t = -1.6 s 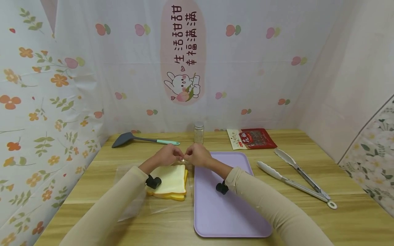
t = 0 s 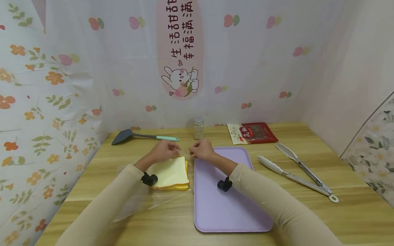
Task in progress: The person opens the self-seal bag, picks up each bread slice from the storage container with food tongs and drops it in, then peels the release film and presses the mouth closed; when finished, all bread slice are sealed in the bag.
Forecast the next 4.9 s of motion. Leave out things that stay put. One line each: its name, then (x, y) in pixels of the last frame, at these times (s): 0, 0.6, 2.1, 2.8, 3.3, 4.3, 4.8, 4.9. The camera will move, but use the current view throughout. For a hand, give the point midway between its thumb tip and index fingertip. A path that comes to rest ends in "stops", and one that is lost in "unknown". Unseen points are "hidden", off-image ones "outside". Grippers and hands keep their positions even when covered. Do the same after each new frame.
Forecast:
thin translucent release film strip: hidden (190, 173) (190, 189) (190, 195) (194, 207) (280, 205) (274, 202) (273, 201)
right hand: (193, 151) (191, 163) (202, 198) (205, 206) (209, 229) (282, 168) (271, 173) (269, 171)

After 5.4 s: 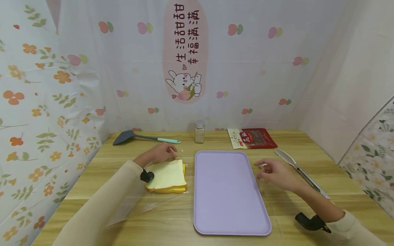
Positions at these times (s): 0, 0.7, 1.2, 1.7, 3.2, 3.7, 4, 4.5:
clear self-seal bag with bread slices: (167, 176) (167, 176) (166, 176) (166, 177) (188, 157) (192, 159) stops
left hand: (178, 155) (173, 157) (173, 158) (172, 156) (167, 129) (171, 130) (173, 133) (171, 135)
right hand: (257, 171) (199, 192) (184, 189) (184, 196) (220, 138) (227, 132) (226, 132) (224, 127)

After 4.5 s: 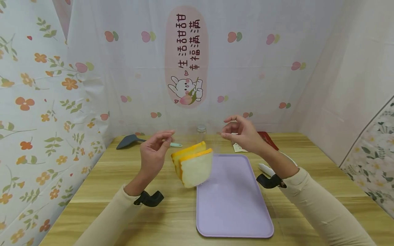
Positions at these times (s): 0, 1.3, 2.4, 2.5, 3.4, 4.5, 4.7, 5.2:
clear self-seal bag with bread slices: (193, 163) (195, 157) (198, 167) (199, 169) (199, 172) (203, 178) (204, 180) (204, 177)
left hand: (173, 137) (166, 131) (168, 140) (168, 142) (170, 145) (171, 151) stops
right hand: (225, 129) (222, 126) (234, 138) (235, 137) (237, 138) (248, 147) stops

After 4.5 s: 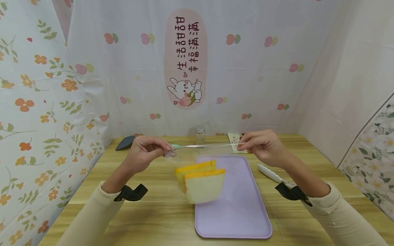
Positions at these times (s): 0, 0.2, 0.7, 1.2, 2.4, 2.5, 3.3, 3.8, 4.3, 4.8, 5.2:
clear self-seal bag with bread slices: (201, 179) (202, 181) (203, 177) (204, 178) (208, 176) (208, 176) (209, 171) (207, 170) (198, 170) (193, 171) (193, 172)
left hand: (169, 151) (170, 152) (172, 150) (173, 151) (180, 152) (180, 152) (182, 142) (179, 139) (178, 130) (183, 132) (183, 133)
right hand: (246, 148) (247, 148) (248, 149) (244, 153) (247, 152) (247, 152) (247, 142) (246, 146) (240, 147) (215, 144) (202, 151)

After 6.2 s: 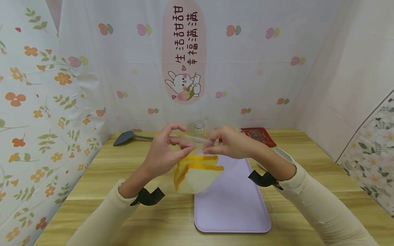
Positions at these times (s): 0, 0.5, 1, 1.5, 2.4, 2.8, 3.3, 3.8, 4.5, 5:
clear self-seal bag with bread slices: (196, 172) (193, 175) (193, 174) (194, 172) (198, 163) (196, 158) (194, 156) (195, 157) (175, 171) (166, 179)
left hand: (192, 141) (186, 140) (180, 141) (175, 143) (174, 141) (174, 137) (173, 136) (168, 144) (149, 151) (139, 156)
right hand: (208, 156) (218, 156) (233, 154) (240, 148) (246, 131) (237, 126) (228, 128) (225, 133) (206, 148) (197, 154)

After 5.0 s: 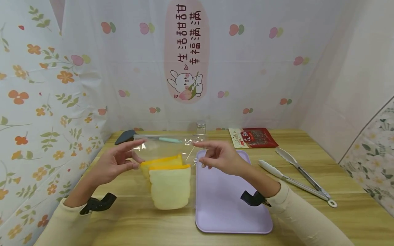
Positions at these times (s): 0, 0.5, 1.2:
clear self-seal bag with bread slices: (167, 179) (161, 183) (165, 187)
left hand: (141, 155) (139, 154) (149, 158)
right hand: (199, 154) (192, 157) (192, 161)

